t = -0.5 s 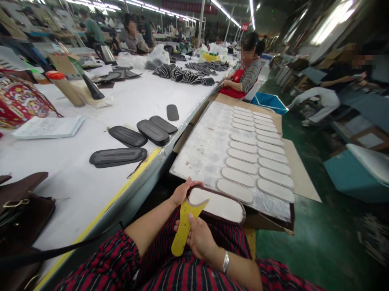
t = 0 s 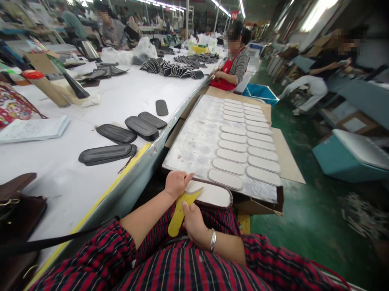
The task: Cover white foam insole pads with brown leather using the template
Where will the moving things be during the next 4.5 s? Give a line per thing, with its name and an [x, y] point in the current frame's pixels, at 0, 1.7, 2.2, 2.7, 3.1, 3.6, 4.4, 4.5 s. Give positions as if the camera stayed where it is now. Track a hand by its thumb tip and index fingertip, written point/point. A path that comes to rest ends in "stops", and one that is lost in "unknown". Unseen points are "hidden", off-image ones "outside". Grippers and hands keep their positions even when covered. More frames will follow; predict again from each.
yellow plastic scraper: [181, 210] [87, 204] [76, 196] stops
oval brown leather piece with dark backing: [106, 153] [106, 153] [104, 153] [27, 124] [180, 208] [204, 190] stops
brown leather bag with padded base: [207, 196] [195, 185] [195, 185] [195, 185] [195, 185] hidden hidden hidden
left hand: [193, 176]/[190, 182] [79, 173]/[70, 163] [123, 149]/[119, 150] [56, 143]/[59, 131] [165, 191]/[167, 188] [178, 181]/[174, 189] stops

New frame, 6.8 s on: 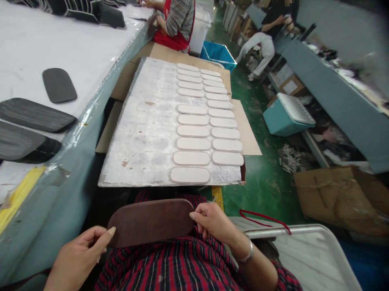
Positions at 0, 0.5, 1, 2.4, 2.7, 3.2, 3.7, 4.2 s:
oval brown leather piece with dark backing: [152, 222] [153, 223] [155, 225] [147, 226] [148, 226] [152, 234] [140, 227] [106, 224]
brown leather bag with padded base: hidden hidden hidden [132, 246] [139, 255] [144, 278] [130, 278] outside
right hand: [191, 214]/[195, 222] [192, 215]/[198, 223] [211, 218]/[207, 216] [114, 273]/[94, 235] [147, 261]/[145, 216] [175, 253]/[177, 221] [165, 250]/[167, 211] [121, 281]/[132, 215]

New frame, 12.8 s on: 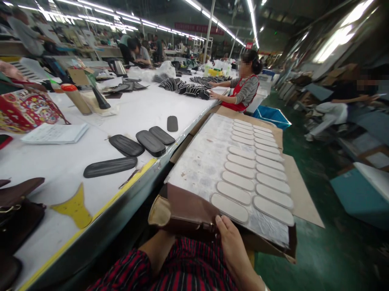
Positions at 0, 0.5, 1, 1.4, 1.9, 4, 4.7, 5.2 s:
brown leather bag with open base: [185, 214] [193, 219] [196, 220] [193, 218] [205, 215] [204, 225] stops
oval template with metal hinge: [195, 220] [195, 220] [195, 220] [193, 219] [202, 225] [204, 221] stops

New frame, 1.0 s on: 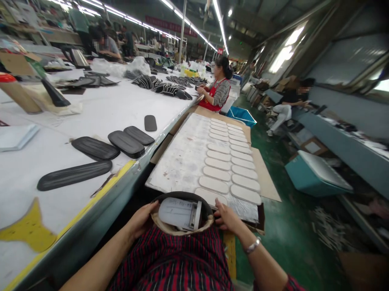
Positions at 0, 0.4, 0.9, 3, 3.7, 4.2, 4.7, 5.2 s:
brown leather bag with open base: [181, 214] [177, 214] [189, 208] [190, 217] [193, 218] [192, 216] stops
oval template with metal hinge: [180, 214] [178, 213] [187, 218] [189, 214] stops
left hand: [161, 203]/[165, 204] [162, 203]/[166, 204] [169, 213]/[170, 197] [172, 198]/[171, 201] [165, 205]/[161, 214] [164, 206]/[159, 213] [161, 210]/[159, 208] [162, 207]/[160, 211]

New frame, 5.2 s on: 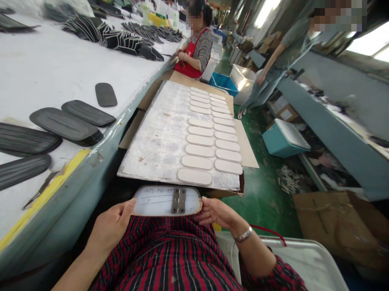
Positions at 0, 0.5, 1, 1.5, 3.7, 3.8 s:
oval brown leather piece with dark backing: [23, 171] [23, 171] [23, 171] [23, 171] hidden outside
left hand: [133, 203]/[134, 206] [133, 202]/[133, 209] [127, 200]/[132, 208] [135, 200]/[128, 214] unknown
right hand: [202, 198]/[194, 209] [202, 201]/[201, 210] [198, 201]/[197, 212] [201, 203]/[201, 210] [267, 220]/[275, 213] [240, 210]/[259, 189]

